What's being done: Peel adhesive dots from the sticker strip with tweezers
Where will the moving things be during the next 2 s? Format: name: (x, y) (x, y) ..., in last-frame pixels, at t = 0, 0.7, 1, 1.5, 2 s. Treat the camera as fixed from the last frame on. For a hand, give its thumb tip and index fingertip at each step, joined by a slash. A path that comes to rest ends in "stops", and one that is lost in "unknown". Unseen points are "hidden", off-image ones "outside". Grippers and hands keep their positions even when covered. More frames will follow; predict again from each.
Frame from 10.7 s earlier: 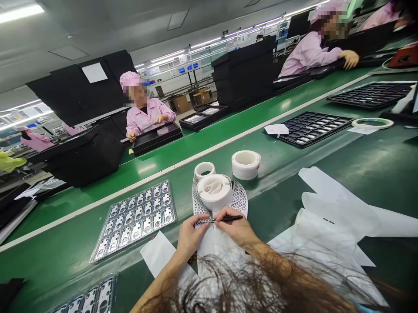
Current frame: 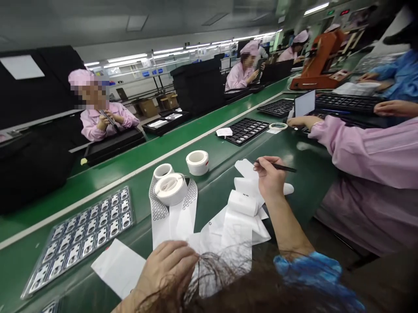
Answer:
black tweezers: (277, 166) (263, 168) (244, 174) (238, 181) (236, 183)
curled white backing paper strip: (242, 204) (228, 192) (221, 191) (221, 196) (221, 196)
right hand: (260, 160)/(265, 161) (248, 163)/(249, 166) (233, 172)/(235, 173) (225, 183)/(228, 184) (226, 185)/(228, 186)

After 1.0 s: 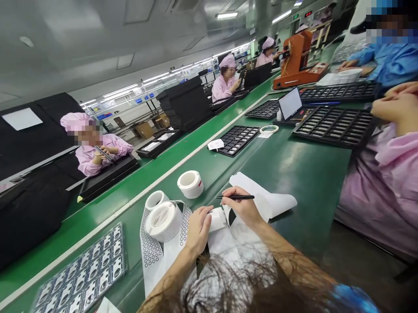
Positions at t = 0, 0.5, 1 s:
black tweezers: (236, 197) (231, 207) (230, 210)
right hand: (223, 197)/(227, 197) (218, 211)/(221, 211) (219, 213)/(221, 215)

